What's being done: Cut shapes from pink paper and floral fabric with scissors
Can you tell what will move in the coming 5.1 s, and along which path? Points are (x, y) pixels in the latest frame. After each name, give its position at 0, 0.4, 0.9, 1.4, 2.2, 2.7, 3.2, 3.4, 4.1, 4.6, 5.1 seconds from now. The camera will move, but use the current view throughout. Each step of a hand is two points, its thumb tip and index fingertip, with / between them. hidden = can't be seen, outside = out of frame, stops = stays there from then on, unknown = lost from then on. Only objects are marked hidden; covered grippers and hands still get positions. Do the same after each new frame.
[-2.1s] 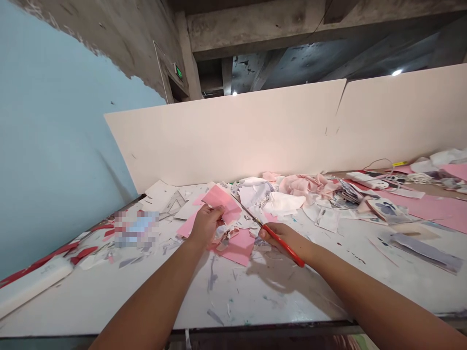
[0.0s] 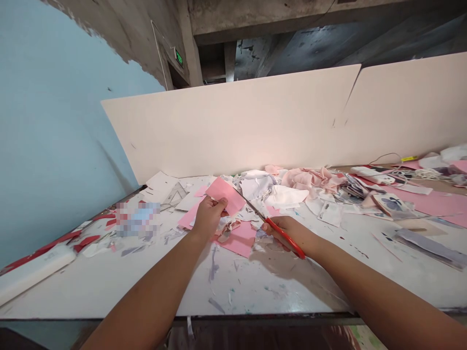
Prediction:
pink paper piece backed with fabric: (226, 197) (227, 198) (230, 199) (232, 200) (231, 199) (233, 200) (233, 200) (233, 200) (232, 199) (235, 203) (236, 204)
left hand: (228, 199)/(227, 204) (229, 199)/(229, 202) (230, 201)/(224, 205) (231, 203)/(225, 209) (231, 202)/(226, 206) (233, 202)/(229, 205) (233, 203)/(227, 205) (232, 203)/(225, 206) (234, 202)/(228, 200) (236, 205)/(231, 207) (237, 207)/(232, 211)

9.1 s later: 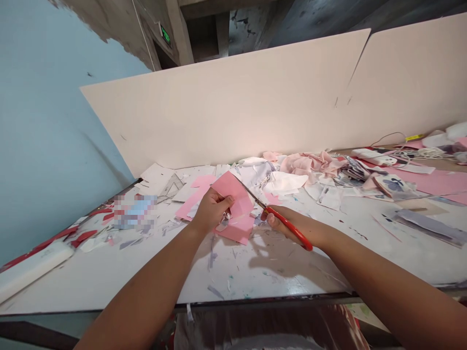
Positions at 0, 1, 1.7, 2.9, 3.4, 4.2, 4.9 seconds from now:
red-handled scissors: (266, 208) (268, 206) (267, 208) (273, 197) (287, 189) (286, 187) (293, 182)
pink paper piece backed with fabric: (232, 193) (232, 193) (236, 198) (240, 204) (256, 226) (254, 222) (256, 206)
left hand: (234, 197)/(229, 207) (233, 196)/(228, 207) (239, 199)/(234, 205) (242, 207)/(240, 198) (256, 224)/(260, 214) (252, 216)/(249, 215) (241, 206)/(238, 202)
right hand: (265, 219)/(274, 229) (261, 209)/(272, 225) (264, 215)/(277, 229) (270, 201)/(266, 219) (263, 203)/(270, 209) (269, 203)/(271, 196) (272, 200)/(277, 195)

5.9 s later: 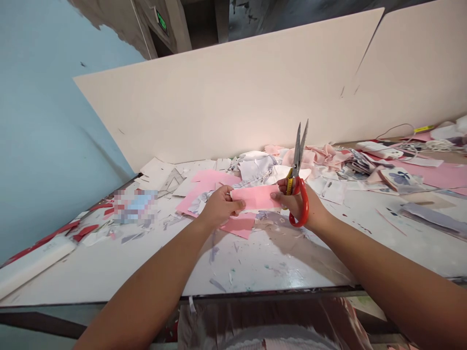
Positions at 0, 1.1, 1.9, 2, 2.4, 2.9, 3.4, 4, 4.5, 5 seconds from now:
red-handled scissors: (297, 175) (294, 176) (295, 175) (294, 175) (296, 175) (304, 172) (314, 168) (306, 170) (301, 172) (301, 172)
pink paper piece backed with fabric: (256, 198) (255, 200) (254, 199) (254, 199) (254, 200) (262, 195) (265, 190) (259, 200) stops
left hand: (245, 203)/(236, 197) (243, 199)/(232, 198) (244, 198)/(241, 190) (244, 197)/(242, 190) (244, 197)/(243, 192) (240, 201)/(250, 196) (248, 211)/(256, 210) (247, 200)/(247, 199) (244, 198)/(243, 195) (244, 201)/(241, 191)
right hand: (274, 196)/(278, 188) (272, 197)/(280, 192) (273, 197)/(281, 193) (274, 197)/(282, 194) (273, 196)/(278, 190) (277, 191)/(280, 181) (279, 187)/(286, 176) (275, 189)/(279, 182) (273, 190)/(278, 185) (273, 190)/(279, 186)

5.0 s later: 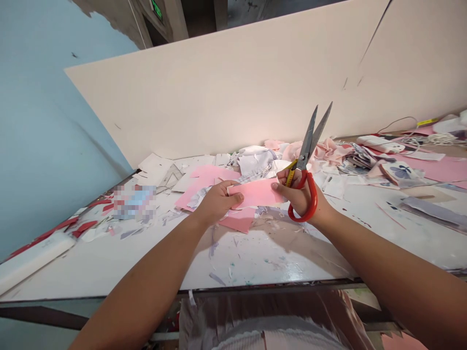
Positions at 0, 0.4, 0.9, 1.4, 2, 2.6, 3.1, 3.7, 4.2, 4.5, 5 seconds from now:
red-handled scissors: (302, 166) (303, 166) (307, 164) (301, 166) (279, 188) (277, 189) (270, 192) (270, 194) (271, 192) (270, 194) (268, 195)
pink paper piece backed with fabric: (256, 193) (256, 194) (254, 192) (256, 192) (226, 165) (211, 162) (214, 165) (216, 169) (212, 164) (215, 170) (225, 175)
left hand: (244, 195)/(240, 186) (243, 196)/(239, 185) (242, 193)/(241, 188) (241, 193)/(239, 189) (218, 176)/(211, 174) (200, 169)/(197, 165) unknown
right hand: (273, 185)/(279, 180) (273, 185)/(280, 182) (277, 181)/(280, 176) (273, 188)/(279, 179) (266, 195)/(285, 203) (265, 195)/(283, 204) (263, 203)/(276, 208) (262, 205)/(275, 210) (265, 203)/(281, 211) (266, 204)/(267, 210) (267, 200)/(272, 213)

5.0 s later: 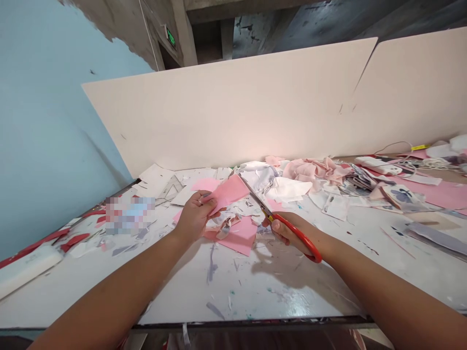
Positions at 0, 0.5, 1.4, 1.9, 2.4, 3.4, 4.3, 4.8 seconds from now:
red-handled scissors: (272, 216) (278, 206) (287, 201) (283, 205) (283, 204) (284, 204) (277, 213) (275, 213)
pink paper piece backed with fabric: (228, 193) (231, 198) (253, 225) (253, 227) (252, 229) (251, 232) (219, 190) (228, 196)
left hand: (218, 199)/(211, 197) (220, 203)/(216, 200) (237, 225)/(237, 217) (239, 227)/(241, 221) (243, 233)/(242, 228) (245, 236)/(244, 223) (214, 201)/(213, 203) (223, 209)/(219, 214)
right hand: (271, 222)/(276, 235) (271, 211)/(280, 225) (268, 221)/(281, 219) (270, 221)/(284, 225) unknown

